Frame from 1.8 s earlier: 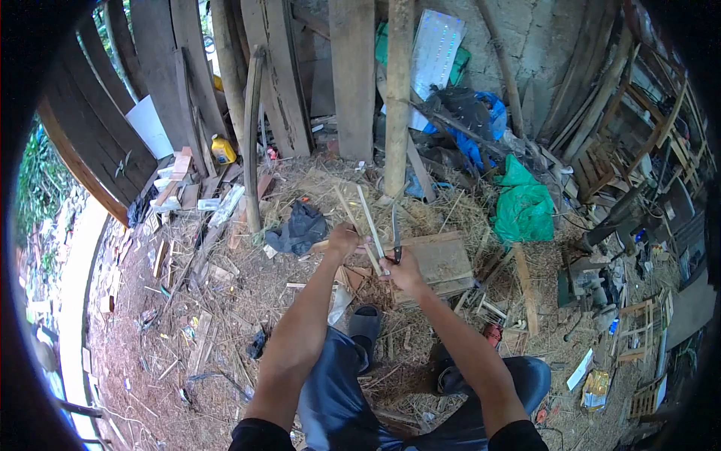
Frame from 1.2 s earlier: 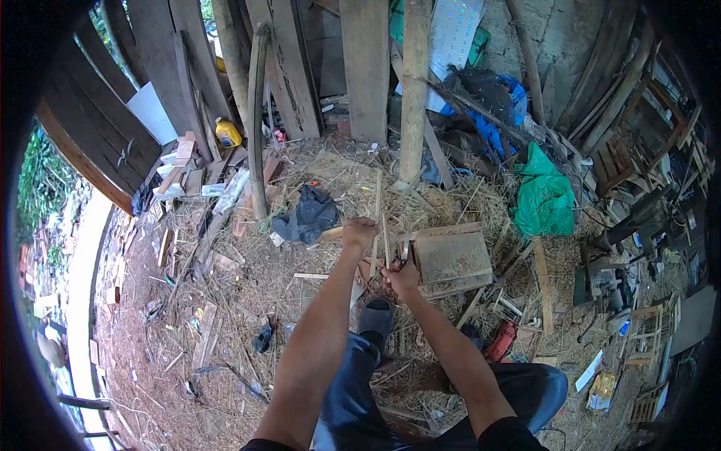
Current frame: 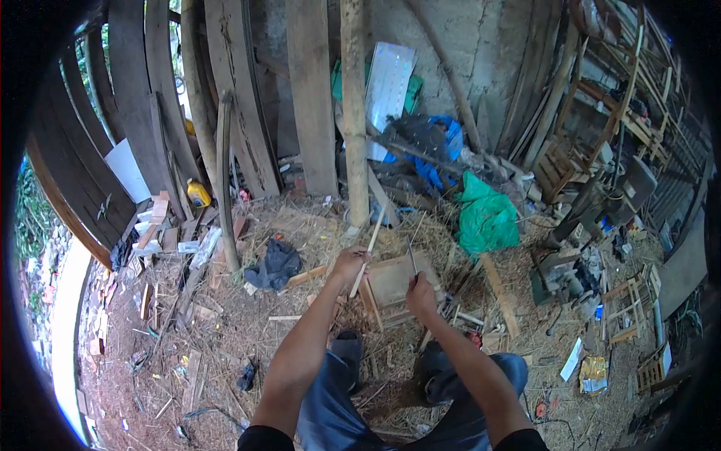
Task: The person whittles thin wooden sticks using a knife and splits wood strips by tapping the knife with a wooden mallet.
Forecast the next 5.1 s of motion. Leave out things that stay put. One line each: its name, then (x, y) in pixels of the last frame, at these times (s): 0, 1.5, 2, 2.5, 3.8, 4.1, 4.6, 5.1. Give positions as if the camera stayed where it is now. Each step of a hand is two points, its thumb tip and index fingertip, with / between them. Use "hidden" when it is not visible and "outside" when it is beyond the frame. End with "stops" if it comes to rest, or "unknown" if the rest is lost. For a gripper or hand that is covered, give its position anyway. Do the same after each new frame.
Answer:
knife with black handle: (412, 265) (419, 268) (467, 237) (415, 275) (492, 247) (497, 223) (505, 236) (419, 269)
thin wooden stick: (368, 250) (455, 242) (429, 282) (434, 264) (436, 279) (439, 287) (429, 273) (443, 261)
left hand: (370, 253)/(371, 254) (438, 284)/(437, 273) (416, 310)/(419, 299) (419, 291)/(425, 283) (423, 307)/(430, 315) (426, 303)/(432, 314) (416, 301)/(416, 300) (431, 287)/(433, 285)
right hand: (409, 281)/(417, 283) (441, 265)/(442, 263) (479, 249)/(486, 254) (431, 282)/(434, 280) (489, 251)/(493, 258) (478, 239)/(467, 240) (498, 237)/(497, 236) (440, 273)/(442, 269)

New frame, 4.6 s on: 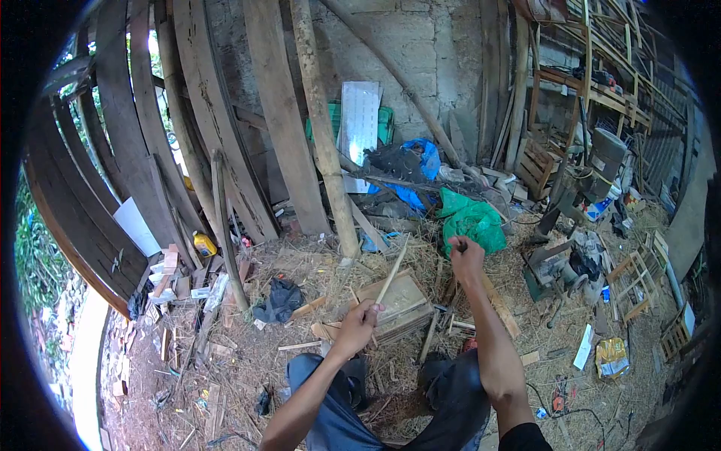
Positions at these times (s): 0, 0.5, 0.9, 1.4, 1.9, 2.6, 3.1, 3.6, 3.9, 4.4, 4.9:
knife with black handle: (457, 240) (381, 281) (405, 263) (394, 273) (413, 261) (374, 289) (399, 259) (438, 259) (381, 277) (429, 229) (410, 242)
thin wooden stick: (388, 283) (396, 270) (394, 276) (397, 281) (377, 287) (390, 269) (388, 278) (379, 302) (385, 273) (394, 302) (360, 240)
left hand: (378, 308)/(381, 308) (387, 294)/(392, 293) (387, 301)/(392, 301) (389, 300)/(394, 302) (374, 292)/(382, 296) (382, 292)/(390, 298) (382, 292)/(390, 298) (378, 306)/(386, 313) (382, 285)/(390, 291) (389, 317)/(395, 322) (377, 258)/(379, 255)
right hand: (450, 242)/(451, 241) (399, 282)/(402, 279) (425, 261)/(428, 266) (418, 270)/(422, 272) (416, 267)/(420, 264) (394, 281)/(396, 280) (416, 261)/(419, 265) (446, 259)/(451, 263) (400, 279)/(404, 278) (449, 251)/(452, 256) (397, 267)/(394, 266)

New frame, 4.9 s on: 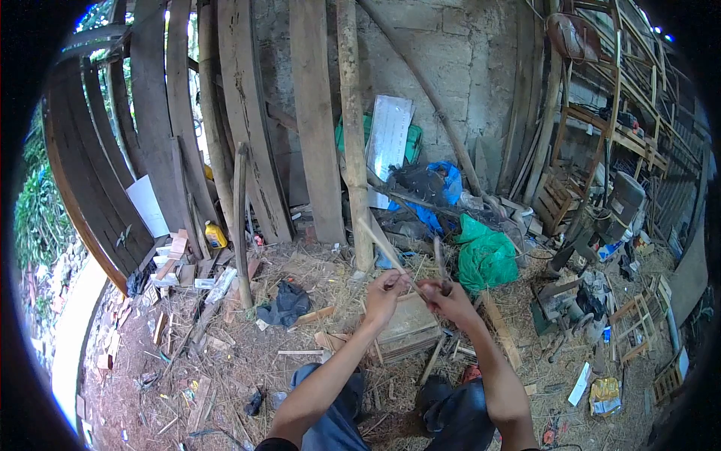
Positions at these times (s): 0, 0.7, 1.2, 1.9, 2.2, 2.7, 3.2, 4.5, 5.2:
knife with black handle: (440, 265) (467, 271) (416, 292) (482, 258) (489, 270) (483, 255) (468, 259) (456, 266) (413, 290)
thin wooden stick: (391, 257) (428, 286) (429, 274) (446, 304) (438, 285) (436, 289) (438, 290) (423, 249) (432, 267)
left hand: (405, 277)/(407, 274) (413, 299)/(421, 304) (419, 294)/(425, 286) (432, 320)/(438, 313) (423, 304)/(428, 303) (414, 301)/(414, 303) (420, 304)/(419, 302) (408, 278)/(413, 277) (418, 300)/(421, 304)
right hand: (425, 289)/(420, 287) (460, 269)/(457, 265) (431, 292)/(435, 293) (493, 280)/(493, 285) (480, 279)/(488, 287) (457, 270)/(456, 273) (449, 276)/(450, 284) (456, 281)/(458, 288) (442, 280)/(446, 285)

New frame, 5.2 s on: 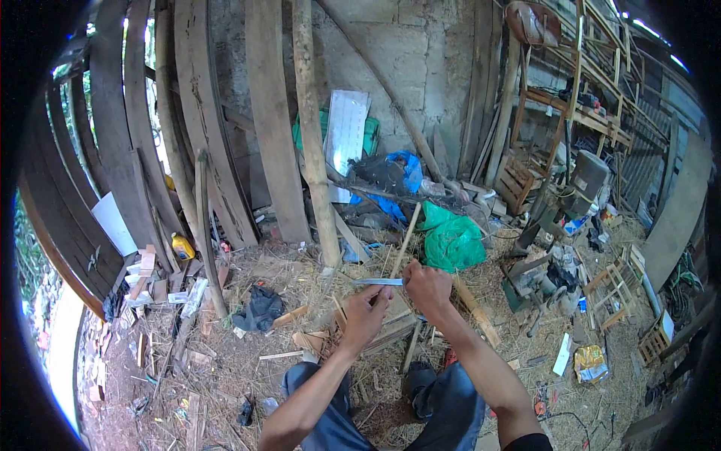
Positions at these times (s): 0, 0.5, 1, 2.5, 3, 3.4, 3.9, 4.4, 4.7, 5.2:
knife with black handle: (383, 282) (447, 244) (453, 229) (384, 243) (361, 238) (377, 258) (415, 275) (401, 258) (368, 264) (372, 268)
thin wooden stick: (399, 257) (378, 313) (376, 265) (391, 270) (381, 264) (384, 302) (406, 309) (396, 290) (378, 258) (378, 274)
wooden-handled hammer (mallet): (412, 345) (412, 345) (412, 345) (412, 345) (412, 345) (412, 345) (415, 338) (433, 311) (427, 279) (394, 282)
left hand: (388, 291)/(392, 295) (365, 343)/(378, 334) (339, 291)/(340, 290) (378, 260)/(383, 263) (369, 259)/(371, 256) (384, 272)/(379, 279) (416, 286)/(410, 285) (402, 270)/(396, 267) (378, 270)/(370, 261) (374, 274)/(372, 269)
right hand: (410, 269)/(415, 273) (453, 261)/(462, 269) (422, 244)/(416, 251) (402, 272)/(401, 258) (387, 275)/(382, 267) (395, 290)/(392, 288) (410, 341)/(422, 332) (424, 312)/(429, 316) (417, 274)/(411, 274) (382, 268)/(378, 273)

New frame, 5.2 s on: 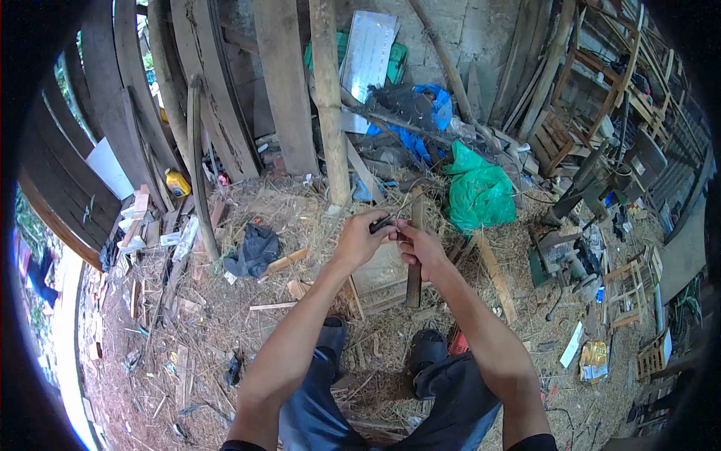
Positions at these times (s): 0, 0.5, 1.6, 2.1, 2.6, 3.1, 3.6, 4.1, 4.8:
knife with black handle: (389, 219) (388, 220) (393, 217) (399, 218) (399, 216) (400, 218) (399, 216) (400, 216) (404, 213)

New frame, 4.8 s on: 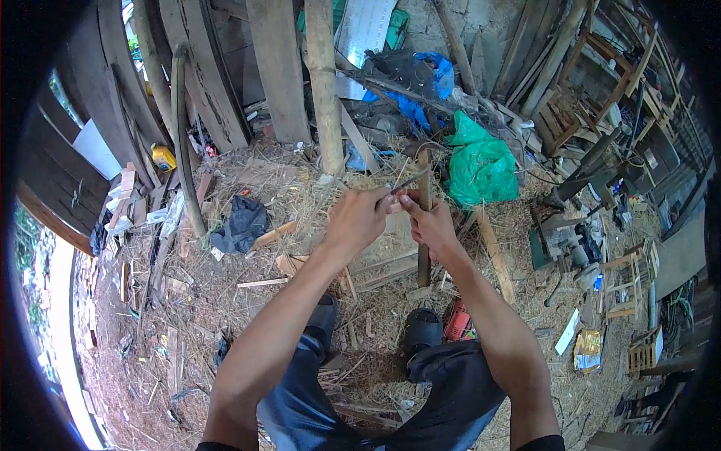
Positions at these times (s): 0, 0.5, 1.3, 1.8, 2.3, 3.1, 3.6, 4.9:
knife with black handle: (403, 185) (391, 193) (400, 195) (399, 197) (383, 205) (388, 196) (381, 212) (393, 220)
thin wooden stick: (398, 197) hidden hidden hidden hidden hidden hidden (416, 193)
wooden-handled hammer (mallet): (425, 211) (462, 189) (418, 202) (418, 195) (409, 194) (444, 175) (421, 218) (417, 228)
left hand: (388, 199)/(386, 203) (384, 199)/(383, 195) (386, 208)/(387, 203) (386, 210)/(389, 203) (377, 216)/(369, 205) (382, 208)/(375, 200) (377, 221)/(371, 212) (389, 228)/(381, 223)
right hand: (403, 198)/(402, 199) (463, 175)/(456, 171) (422, 214)/(431, 213) (426, 213)/(435, 212) (418, 215)/(426, 215) (445, 202)/(453, 200) (426, 232)/(434, 232) (417, 236)/(422, 235)

